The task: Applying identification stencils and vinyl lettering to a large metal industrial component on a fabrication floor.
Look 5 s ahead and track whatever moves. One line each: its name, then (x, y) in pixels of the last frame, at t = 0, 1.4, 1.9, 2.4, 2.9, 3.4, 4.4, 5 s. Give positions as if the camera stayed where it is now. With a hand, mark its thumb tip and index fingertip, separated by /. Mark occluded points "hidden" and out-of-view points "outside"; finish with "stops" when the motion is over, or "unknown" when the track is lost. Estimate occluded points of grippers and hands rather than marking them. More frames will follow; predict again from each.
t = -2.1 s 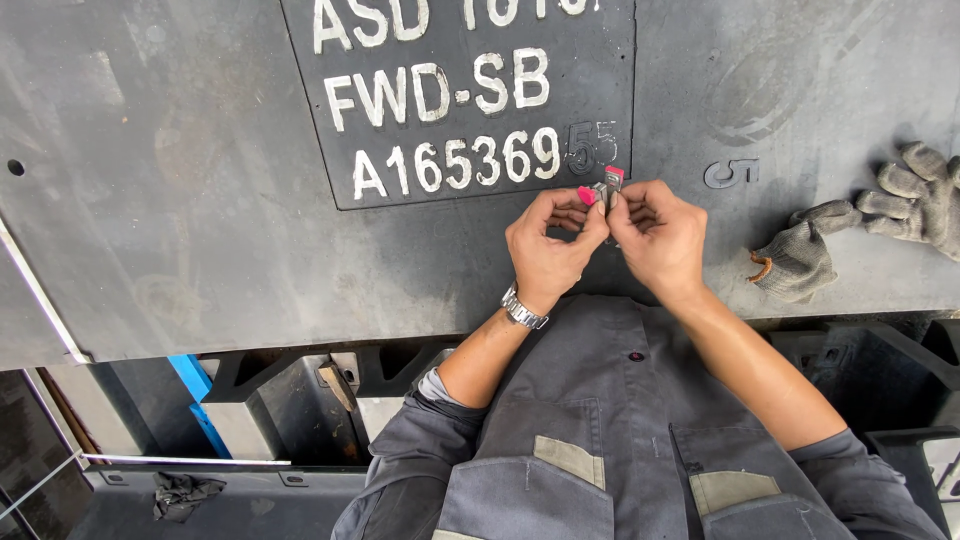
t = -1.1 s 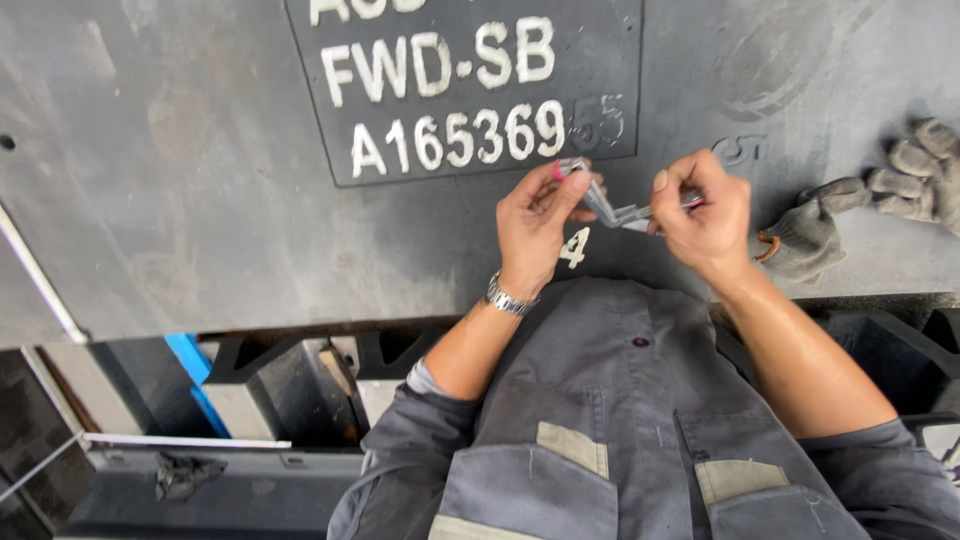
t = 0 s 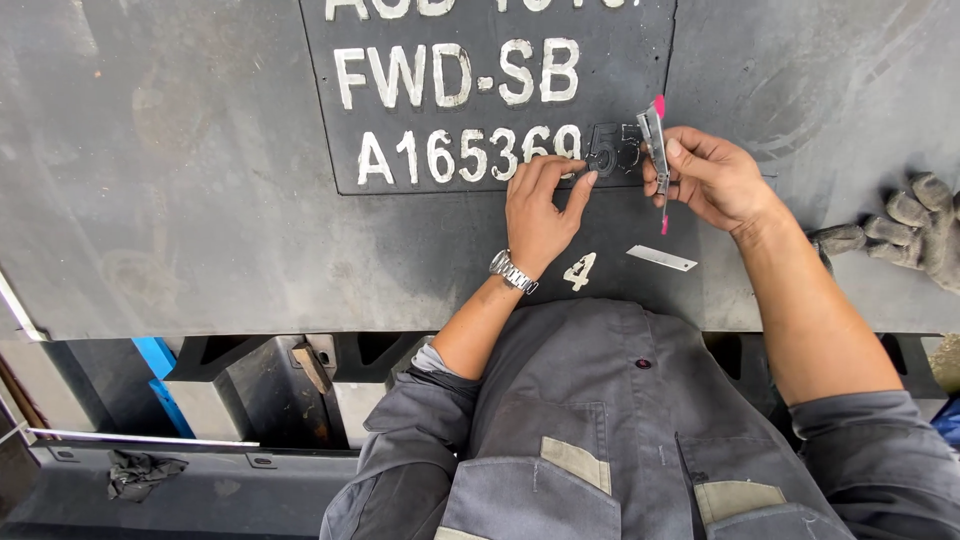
folding metal cutter with pink ends: (657, 154) (600, 93) (593, 99) (592, 97) (588, 98) (642, 73) (645, 154) (636, 146)
left hand: (593, 177)/(578, 168) (590, 183)/(572, 144) (594, 183)/(574, 144) (594, 182)/(574, 143) (593, 182)/(574, 142) (590, 185)/(574, 146) (571, 176)/(566, 167) (570, 174)/(565, 167)
right hand: (674, 139)/(649, 148) (603, 108)/(593, 92) (598, 113)/(591, 91) (599, 106)/(585, 69) (596, 104)/(586, 69) (640, 101)/(655, 69) (648, 147)/(651, 139) (633, 148)/(637, 140)

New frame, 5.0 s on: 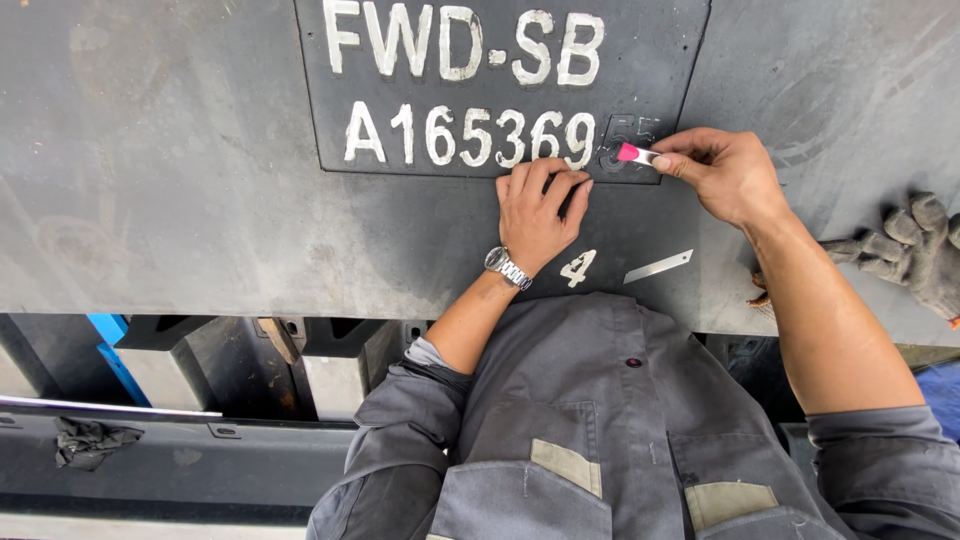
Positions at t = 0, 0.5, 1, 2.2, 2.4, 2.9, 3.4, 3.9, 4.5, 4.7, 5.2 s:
folding metal cutter with pink ends: (657, 159) (660, 161) (655, 159) (610, 225) (595, 212) (584, 181) (595, 185) (594, 173) (588, 174) stops
left hand: (589, 185)/(585, 177) (588, 184)/(584, 176) (619, 173)/(612, 146) (599, 218)/(591, 210) (589, 209)/(591, 202) (592, 193)/(576, 174) (578, 186)/(576, 177) (587, 190)/(584, 172) (580, 192)/(576, 173) stops
right hand: (656, 162)/(658, 152) (658, 165)/(664, 153) (650, 161)/(672, 149) (605, 226)/(611, 222) (592, 219)/(594, 217) (614, 214)/(624, 191) (608, 215)/(613, 199) (617, 210)/(621, 199) (627, 182)/(632, 177) (625, 177)/(630, 172) (595, 172)/(636, 180)

